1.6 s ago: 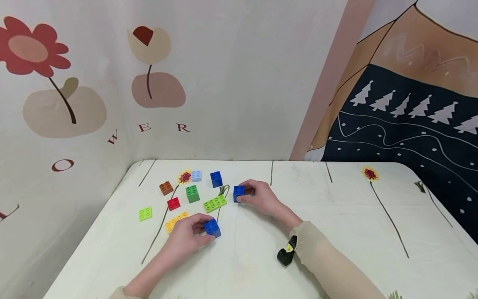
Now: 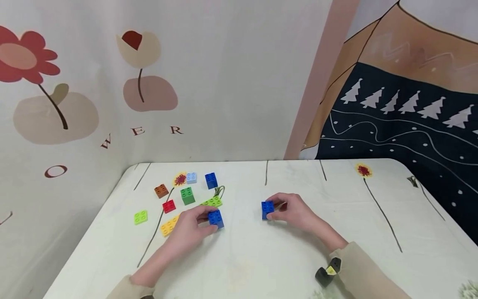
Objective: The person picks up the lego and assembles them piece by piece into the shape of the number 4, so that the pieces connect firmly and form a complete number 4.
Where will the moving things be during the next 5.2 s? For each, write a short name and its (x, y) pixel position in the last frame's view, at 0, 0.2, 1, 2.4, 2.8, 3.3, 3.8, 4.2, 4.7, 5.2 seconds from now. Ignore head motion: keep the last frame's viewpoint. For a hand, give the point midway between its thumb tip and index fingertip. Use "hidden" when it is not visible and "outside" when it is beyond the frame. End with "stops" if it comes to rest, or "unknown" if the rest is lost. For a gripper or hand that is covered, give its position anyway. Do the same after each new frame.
blue square brick: (216, 219) (221, 211) (240, 203) (265, 203) stops
left hand: (212, 219) (216, 212) (234, 203) (260, 203) (260, 200) (260, 201) (261, 201) (262, 201) (262, 201) (254, 199)

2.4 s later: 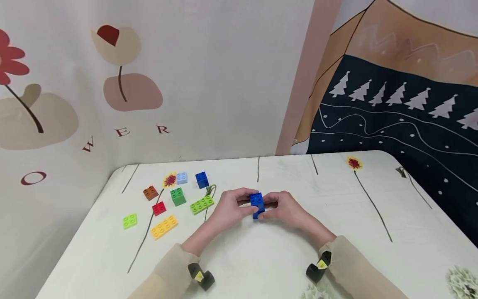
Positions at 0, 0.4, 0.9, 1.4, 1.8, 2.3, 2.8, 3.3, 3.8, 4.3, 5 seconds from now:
left hand: (252, 201) (252, 198) (252, 199) (253, 199) (253, 199) (254, 199) (246, 197) (201, 199) (194, 202) (197, 201) (200, 205)

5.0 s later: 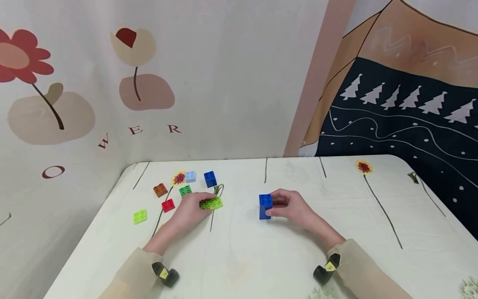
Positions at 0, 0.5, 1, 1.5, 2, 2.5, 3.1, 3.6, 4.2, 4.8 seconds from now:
long lime green plate: (211, 203) (217, 205) (230, 203) (245, 201) (253, 199) (255, 199) stops
left hand: (208, 204) (214, 207) (226, 205) (242, 202) (249, 201) (253, 199) stops

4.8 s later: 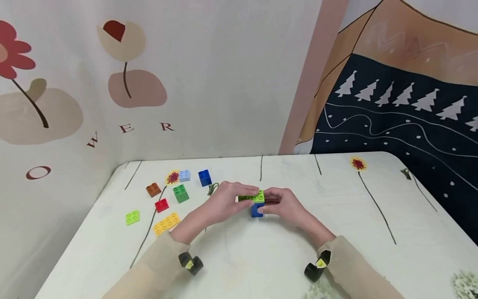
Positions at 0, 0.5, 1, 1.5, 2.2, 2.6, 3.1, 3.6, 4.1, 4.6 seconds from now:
long yellow plate: (166, 223) (166, 223) (166, 223) (166, 223) (168, 222) (168, 223) (168, 223) (176, 217) (195, 210) (219, 196)
left hand: (250, 199) (232, 198) (191, 203) (167, 211) (167, 222) (166, 224) (165, 224) (174, 219) (193, 211) (217, 197)
right hand: (252, 204) (251, 205) (251, 204) (252, 202) (251, 200) (251, 198) (251, 194) stops

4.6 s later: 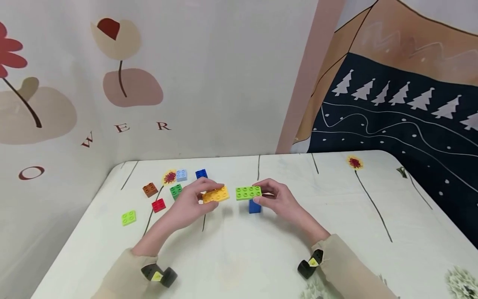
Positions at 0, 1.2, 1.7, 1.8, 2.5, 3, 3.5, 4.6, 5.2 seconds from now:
long yellow plate: (216, 195) (235, 192) stops
left hand: (215, 196) (237, 191) (237, 190) (237, 190) (238, 191) (239, 191) (239, 191) (171, 197) (149, 200)

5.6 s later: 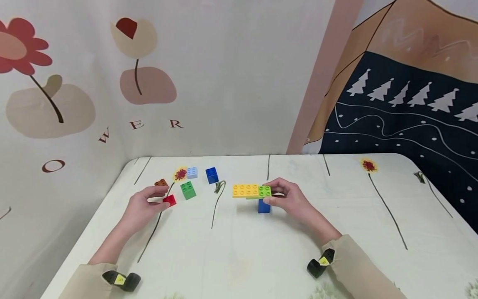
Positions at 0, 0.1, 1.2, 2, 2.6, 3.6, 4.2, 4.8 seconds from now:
small red square plate: (170, 200) (170, 200) (172, 207) (196, 201) (226, 198) (242, 199) stops
left hand: (161, 197) (162, 197) (167, 208) (192, 201) (221, 195) (236, 192) (237, 187) (237, 187)

